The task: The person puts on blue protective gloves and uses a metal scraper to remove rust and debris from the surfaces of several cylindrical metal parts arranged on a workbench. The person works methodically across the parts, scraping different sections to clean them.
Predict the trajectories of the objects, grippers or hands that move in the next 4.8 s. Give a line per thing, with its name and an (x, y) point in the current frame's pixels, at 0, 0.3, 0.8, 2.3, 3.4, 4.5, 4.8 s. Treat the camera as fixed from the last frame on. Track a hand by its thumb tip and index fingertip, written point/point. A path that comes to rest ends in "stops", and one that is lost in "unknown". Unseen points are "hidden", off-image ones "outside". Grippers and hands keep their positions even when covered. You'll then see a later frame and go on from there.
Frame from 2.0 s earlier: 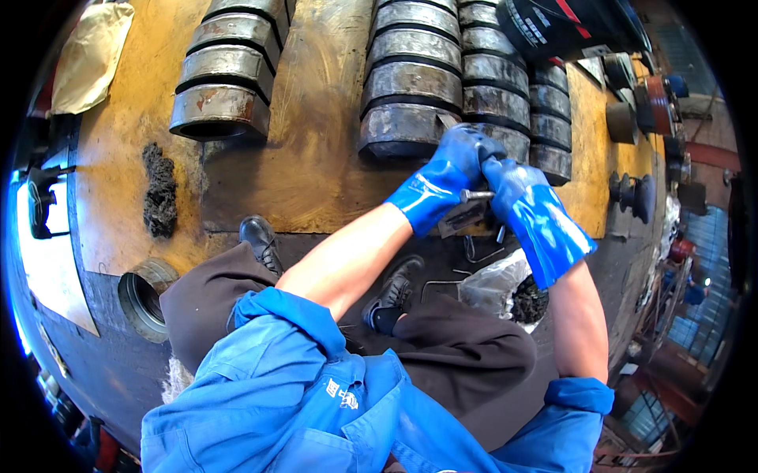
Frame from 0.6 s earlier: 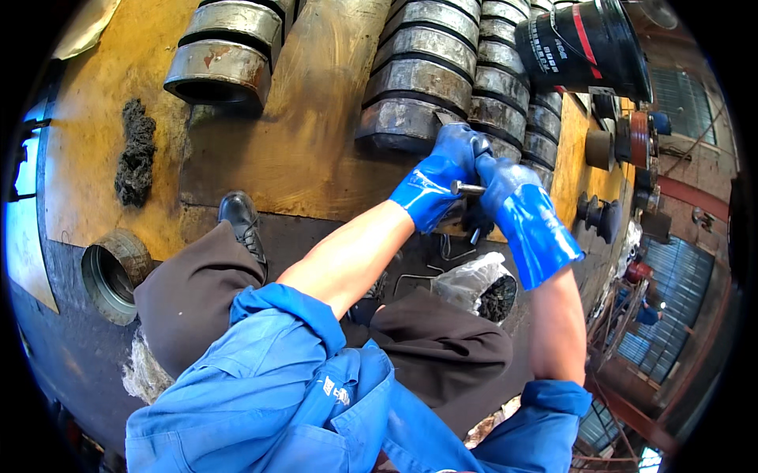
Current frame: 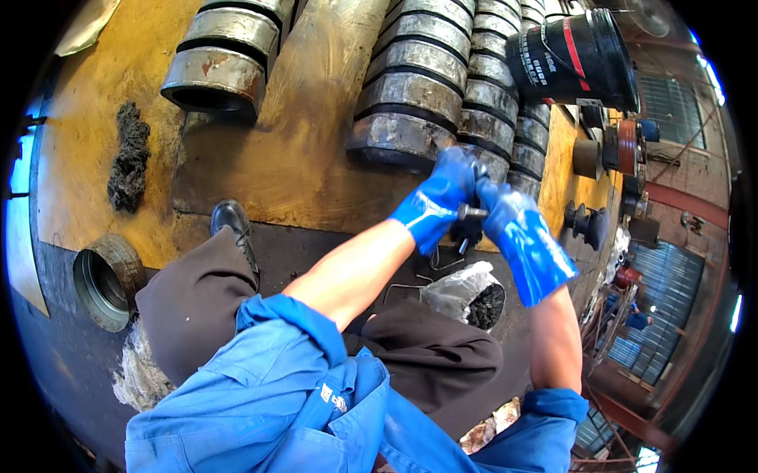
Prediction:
flat metal scraper with bolt handle: (476, 183) (478, 188) (459, 165) (464, 181) (437, 176) (447, 193) (444, 190)
left hand: (481, 187)/(478, 180) (480, 186)/(478, 181) (481, 181)/(479, 179) (474, 183)/(472, 183) (460, 187)/(455, 180) (439, 167)/(450, 180) (451, 177)/(458, 181)
right hand: (486, 204)/(483, 194) (484, 206)/(483, 192) (483, 192)/(477, 179) (481, 204)/(472, 190) (448, 201)/(453, 189) (465, 241)/(459, 205) (461, 238)/(454, 201)

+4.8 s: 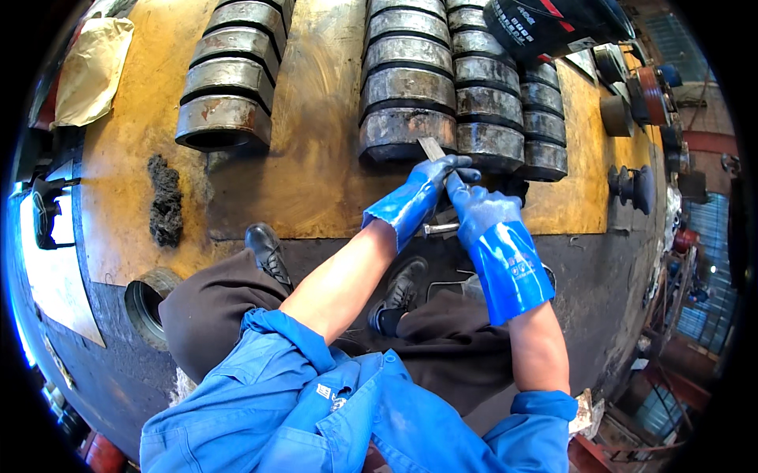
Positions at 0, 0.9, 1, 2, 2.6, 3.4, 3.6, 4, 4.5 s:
flat metal scraper with bolt handle: (448, 173) (441, 157) (441, 145) (438, 130) (436, 149) (431, 152) (439, 159) (408, 181) (347, 163)
left hand: (455, 157)/(466, 161) (455, 137)/(468, 142) (461, 133)/(470, 137) (470, 126)/(481, 131) (452, 131)/(464, 132) (430, 131)/(453, 138) (405, 147)/(425, 146) (411, 204)/(403, 173) (335, 187)/(348, 160)
right hand: (471, 217)/(456, 180) (462, 176)/(455, 165) (465, 168)/(459, 156) (473, 166)/(462, 148) (456, 174)/(449, 160) (455, 183)/(442, 151) (431, 179)/(431, 160) (380, 197)/(384, 188) (454, 118)/(465, 109)

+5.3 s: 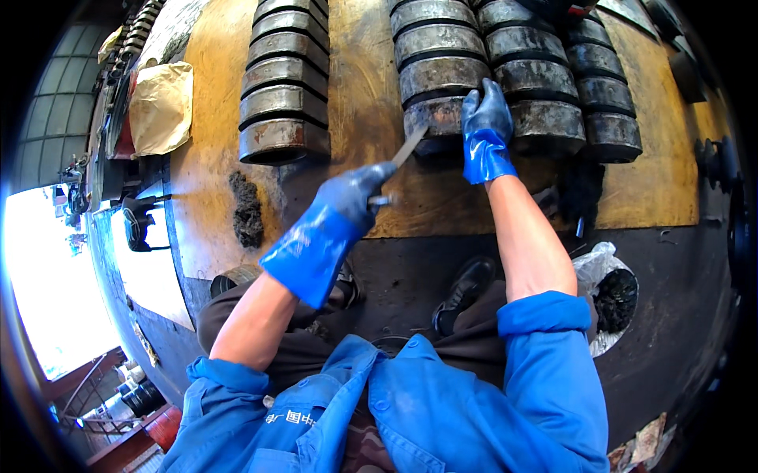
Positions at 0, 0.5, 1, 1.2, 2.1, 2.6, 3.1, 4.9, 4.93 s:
flat metal scraper with bolt handle: (398, 160) (393, 165) (409, 165) (407, 150) (421, 155) (418, 133) (403, 140) (396, 166) (391, 171)
left hand: (373, 191)/(389, 166) (367, 186)/(391, 162) (378, 189)/(400, 168) (385, 181)/(407, 163) (405, 178)/(408, 172) (410, 174)/(410, 164) (385, 175)/(406, 156) (370, 180)/(389, 164) (372, 189)/(390, 171)

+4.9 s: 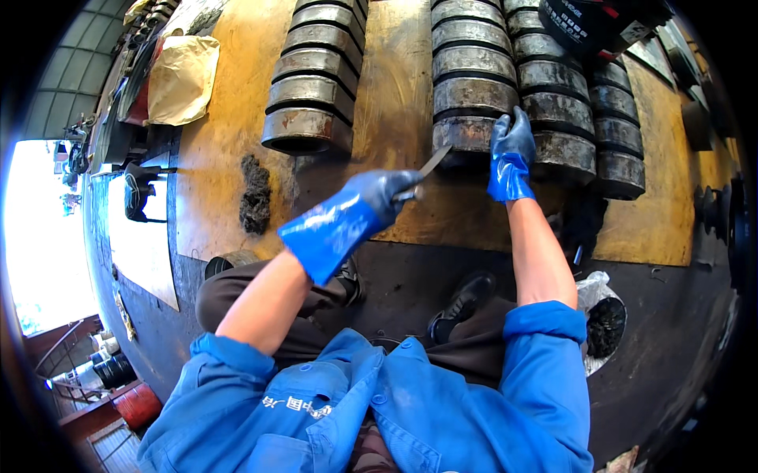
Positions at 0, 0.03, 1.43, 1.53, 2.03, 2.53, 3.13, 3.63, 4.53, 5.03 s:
flat metal scraper with bolt handle: (424, 173) (419, 177) (428, 157) (433, 152) (437, 144) (444, 152) (435, 167) (493, 177) (522, 183) (506, 169)
left hand: (398, 183)/(418, 170) (398, 191)/(418, 177) (408, 185)/(426, 172) (414, 181)/(429, 170) (420, 168)/(435, 160) (425, 180)/(438, 167) (438, 176)/(438, 168) (510, 221)/(501, 207) (521, 161)/(543, 159) (517, 148)/(526, 144)
right hand: (503, 115)/(516, 108) (504, 115)/(517, 107) (503, 115)/(516, 107) (507, 116)/(518, 109) (503, 113)/(513, 104) (502, 117)/(509, 106) (442, 265)/(449, 205) (509, 190)/(497, 194) (541, 237)/(530, 181) (527, 196)/(515, 174)

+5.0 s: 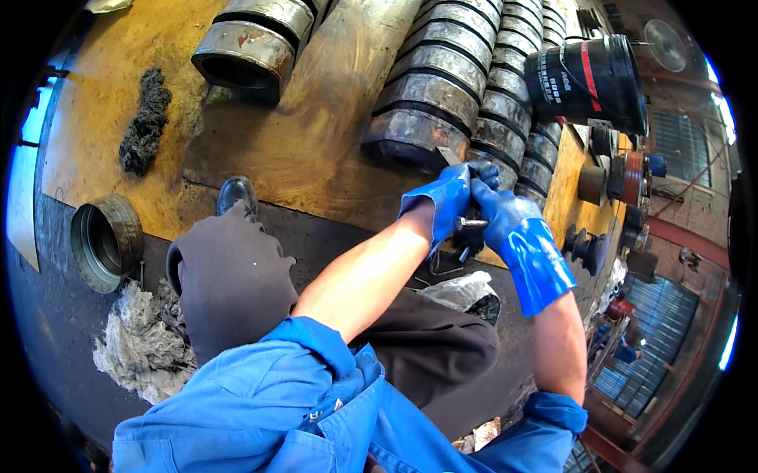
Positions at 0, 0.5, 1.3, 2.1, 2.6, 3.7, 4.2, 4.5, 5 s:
flat metal scraper with bolt handle: (469, 184) (463, 182) (444, 163) (439, 148) (438, 149) (469, 197) (458, 194) (457, 191) (449, 187)
left hand: (479, 168)/(491, 171) (476, 164)/(486, 170) (451, 147)/(475, 153) (449, 133)/(467, 137) (453, 136)/(473, 139) (458, 181)/(469, 203) (464, 178)/(470, 200) (458, 179)/(454, 197) (446, 170)/(440, 194)
right hand: (488, 216)/(480, 193) (480, 212)/(472, 192) (458, 186)/(451, 174) (444, 170)/(446, 164) (450, 166)/(443, 151) (478, 223)/(470, 210) (465, 217)/(461, 207) (468, 218)/(466, 203) (459, 216)/(455, 203)

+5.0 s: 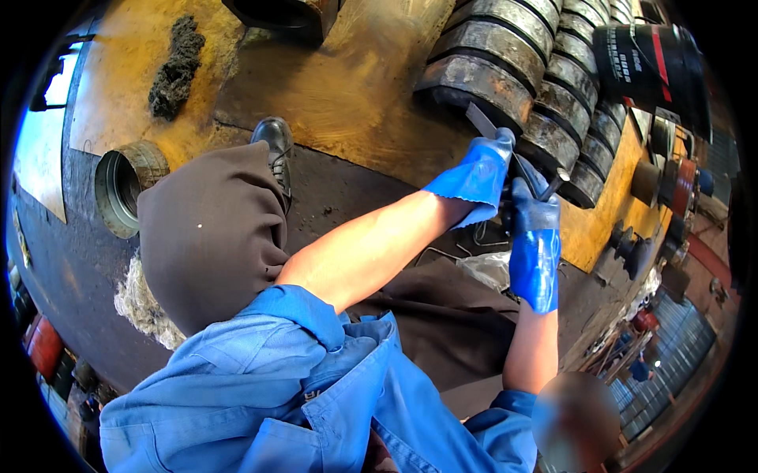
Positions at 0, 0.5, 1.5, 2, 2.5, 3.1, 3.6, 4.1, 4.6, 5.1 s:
flat metal scraper with bolt handle: (507, 147) (485, 152) (443, 143) (419, 121) (414, 113) (421, 108) (432, 108) (441, 112) (473, 137) (460, 137)
left hand: (505, 128)/(495, 154) (483, 130)/(494, 147) (457, 149)/(459, 146) (371, 146)/(377, 112) (378, 132)/(390, 117) (382, 119)/(398, 109) (389, 114)/(410, 104) (413, 118)/(434, 109) (441, 141)/(463, 137) (435, 144)/(450, 136)
right hand: (515, 180)/(512, 165) (481, 178)/(485, 161) (402, 193)/(436, 165) (363, 135)/(412, 128) (363, 130)/(402, 120) (391, 114)/(386, 117) (426, 118)/(375, 108) (387, 100)/(416, 109) (463, 140)/(408, 132) (417, 151)/(448, 136)

